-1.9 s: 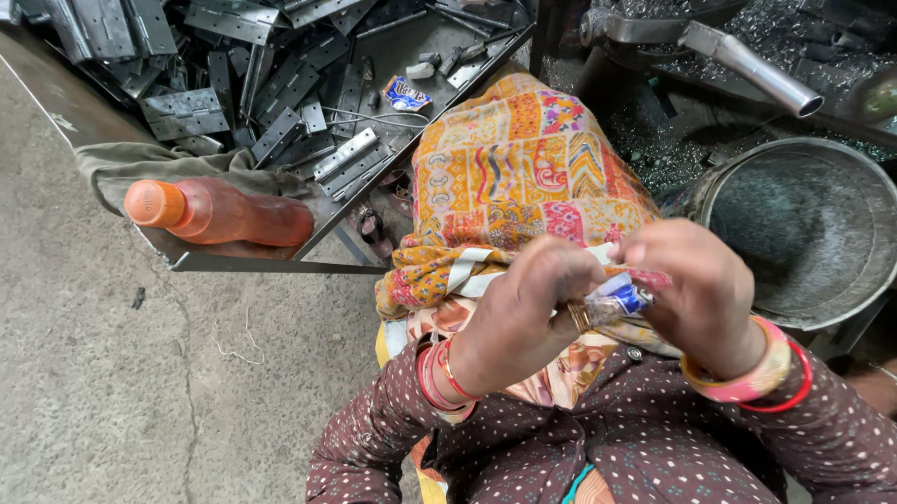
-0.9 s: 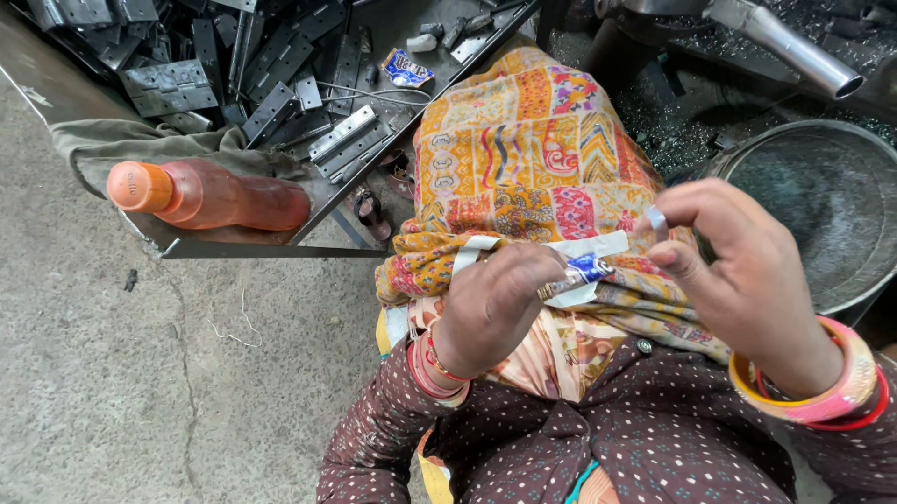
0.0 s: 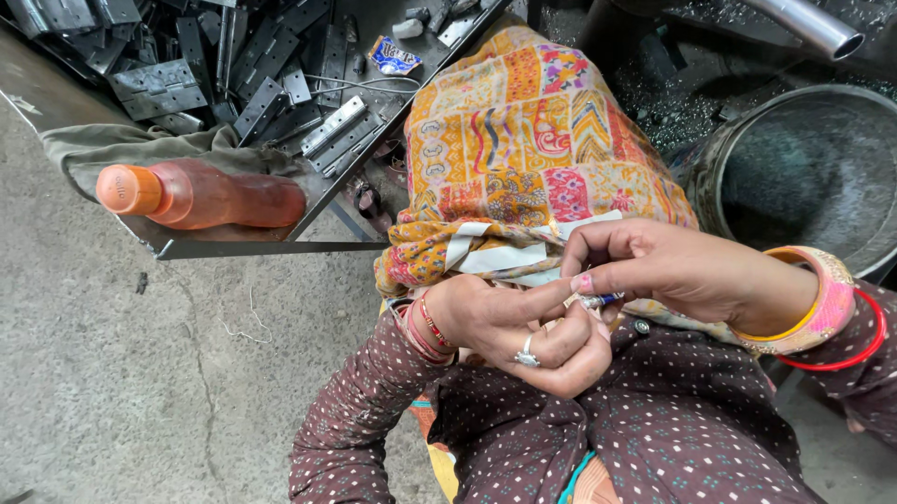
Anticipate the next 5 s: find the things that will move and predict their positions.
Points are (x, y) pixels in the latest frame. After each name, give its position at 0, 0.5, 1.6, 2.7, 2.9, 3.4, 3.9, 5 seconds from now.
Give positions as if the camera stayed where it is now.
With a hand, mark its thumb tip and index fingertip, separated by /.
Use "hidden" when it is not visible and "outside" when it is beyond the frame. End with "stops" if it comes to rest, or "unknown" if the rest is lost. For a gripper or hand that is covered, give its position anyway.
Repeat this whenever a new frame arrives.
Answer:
blue and silver foil wrapper: (597, 300) (610, 321) (573, 277) (592, 297) (581, 323) hidden hidden (571, 279)
left hand: (562, 290)/(585, 321) (573, 321)/(592, 341) (561, 283)/(569, 260) (563, 305)/(593, 336) (553, 306)/(595, 353) (577, 302)/(604, 308) (562, 292)/(568, 271) (559, 291)/(553, 278)
right hand: (580, 282)/(572, 285) (585, 307)/(569, 314) (585, 282)/(565, 265) (580, 310)/(559, 308) (582, 310)/(566, 313) (594, 305)/(582, 287) (590, 312)/(576, 284) (601, 290)/(584, 261)

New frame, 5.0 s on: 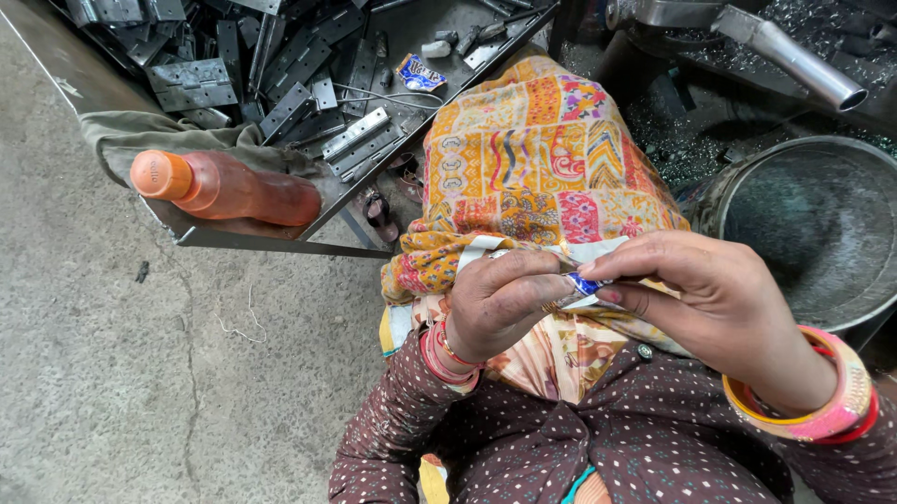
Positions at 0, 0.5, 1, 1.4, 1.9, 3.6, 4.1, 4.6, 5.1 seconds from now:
blue and silver foil wrapper: (583, 286) (563, 265) (557, 258) (563, 269) (552, 269) hidden hidden (496, 253) (352, 137)
left hand: (569, 297)/(567, 282) (566, 265)/(549, 248) (556, 251)/(543, 245) (559, 259)/(548, 257) (547, 262)/(539, 260) unknown
right hand: (611, 299)/(597, 268) (579, 260)/(580, 246) (582, 258)/(568, 232) (589, 277)/(574, 258) (583, 269)/(569, 263) unknown

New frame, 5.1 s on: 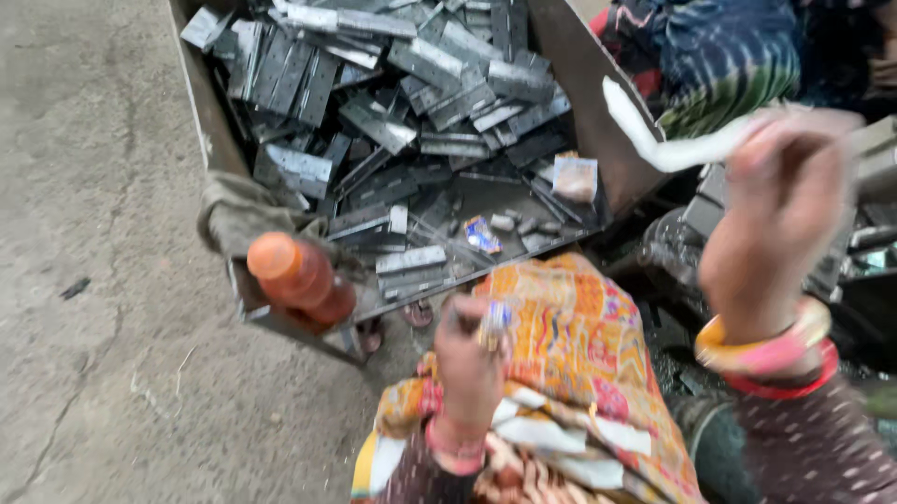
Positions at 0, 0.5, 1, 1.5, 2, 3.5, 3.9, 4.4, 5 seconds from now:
blue and silver foil wrapper: (496, 318) (613, 329) (608, 369) (635, 391) (653, 386) (676, 409) (692, 417) (703, 436) (700, 462)
long white tape strip: (673, 151) (614, 423) (646, 446) (680, 472) (707, 453) (695, 470) (687, 458) (684, 439) (670, 456)
left hand: (498, 316)/(487, 319) (620, 329)/(612, 327) (607, 363)/(612, 367) (644, 387)/(633, 377) (655, 388)/(643, 372) (678, 402)/(666, 388) (679, 409)/(667, 398) (686, 431)/(676, 431) (671, 429)/(662, 410)
right hand: (741, 147)/(753, 164) (636, 435)/(637, 406) (624, 485)/(602, 471) (709, 473)/(730, 458) (721, 457)/(730, 442) (691, 455)/(705, 435) (684, 454)/(711, 423) (691, 495)/(683, 471) (678, 484)/(666, 455)

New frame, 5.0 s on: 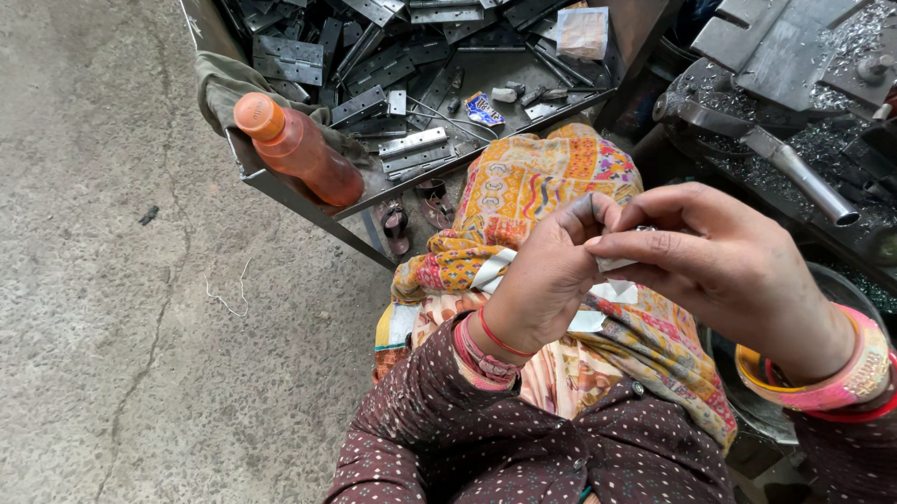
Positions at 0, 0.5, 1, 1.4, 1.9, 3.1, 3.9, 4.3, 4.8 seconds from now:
blue and silver foil wrapper: (643, 260) (643, 286) (625, 328) (621, 328) hidden hidden hidden hidden hidden
long white tape strip: (614, 262) (603, 267) (591, 303) (589, 312) (587, 303) (579, 306) (571, 309) (573, 302) (551, 282)
left hand: (620, 243)/(613, 229) (629, 286)/(608, 237) (632, 326)/(605, 280) (618, 317)/(596, 278) (604, 332)/(559, 262) (582, 339)/(568, 269) (574, 311)/(569, 264) (562, 300)/(556, 250) (565, 279)/(546, 209)
right hand: (619, 283)/(600, 244) (640, 281)/(625, 243) (628, 355)/(601, 330) (615, 355)/(597, 346) (597, 344)/(583, 331) (573, 343)/(572, 327) (565, 333)/(577, 321) (578, 337)/(572, 324) (579, 325)/(565, 257)

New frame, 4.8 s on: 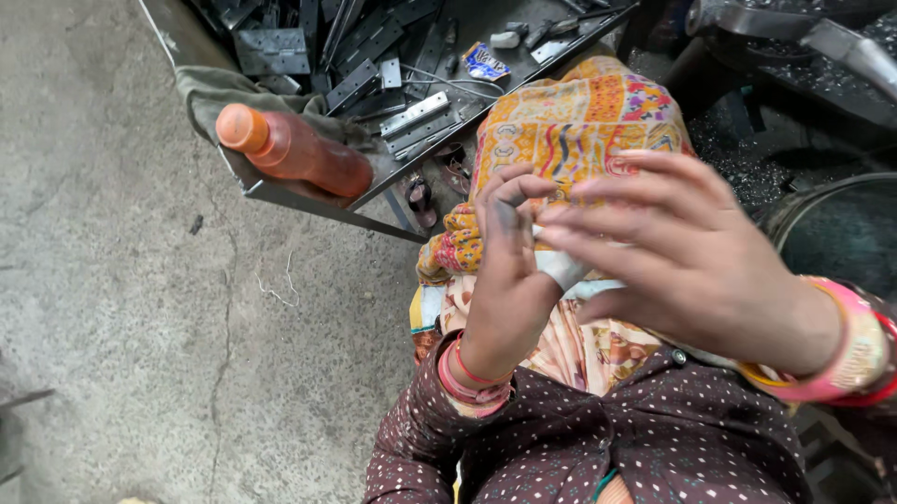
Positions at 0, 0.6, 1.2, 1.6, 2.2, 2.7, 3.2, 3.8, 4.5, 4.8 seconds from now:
blue and silver foil wrapper: hidden (611, 270) (635, 294) (629, 293) (621, 292) (615, 291) hidden hidden hidden hidden
long white tape strip: (563, 267) (578, 274) (599, 287) (640, 293) (588, 303) (589, 276) (631, 306) (584, 295) (639, 341) (610, 330)
left hand: (581, 260)/(548, 184) (606, 271)/(563, 215) (625, 282)/(587, 222) (603, 288)/(601, 224) (607, 294)/(603, 219) (603, 287)/(599, 228) (608, 308)/(592, 227) (591, 282)/(564, 220) (632, 343)/(626, 325) (622, 325)/(612, 371)
right hand: (599, 314)/(573, 242) (671, 243)/(655, 212) (629, 336)/(604, 311) (636, 329)/(625, 309) (611, 302)/(596, 266) (637, 238)/(585, 263) (635, 319)/(621, 303) (655, 286)/(627, 265) (628, 309)/(645, 231) (668, 365)/(615, 312)

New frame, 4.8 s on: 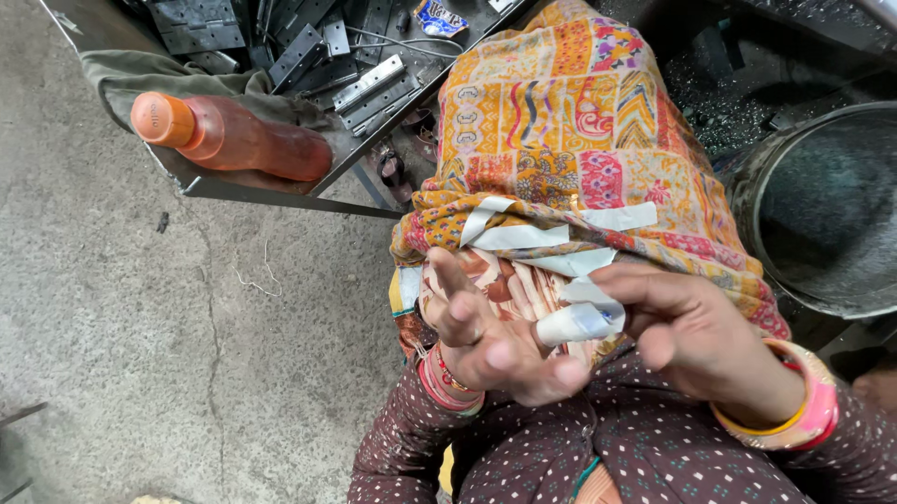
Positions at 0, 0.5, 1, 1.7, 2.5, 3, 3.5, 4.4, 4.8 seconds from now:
long white tape strip: (587, 318) (573, 309) (565, 310) (560, 307) (567, 286) (555, 282) (547, 271) (554, 289) (557, 298)
left hand: (601, 310)/(583, 373) (576, 293)/(544, 299) (593, 286)/(515, 238) (585, 292)/(518, 225) (584, 277)/(523, 223) (572, 266)/(500, 209) (566, 251)/(491, 203) (581, 265)/(516, 211) (580, 272)/(510, 218)
right hand: (652, 346)/(596, 292) (600, 328)/(585, 282) (613, 312)/(592, 297) (609, 301)/(582, 289) (599, 266)/(597, 254) (597, 280)/(599, 268) (614, 230)/(579, 228) (618, 306)/(585, 257) (602, 285)/(594, 275)

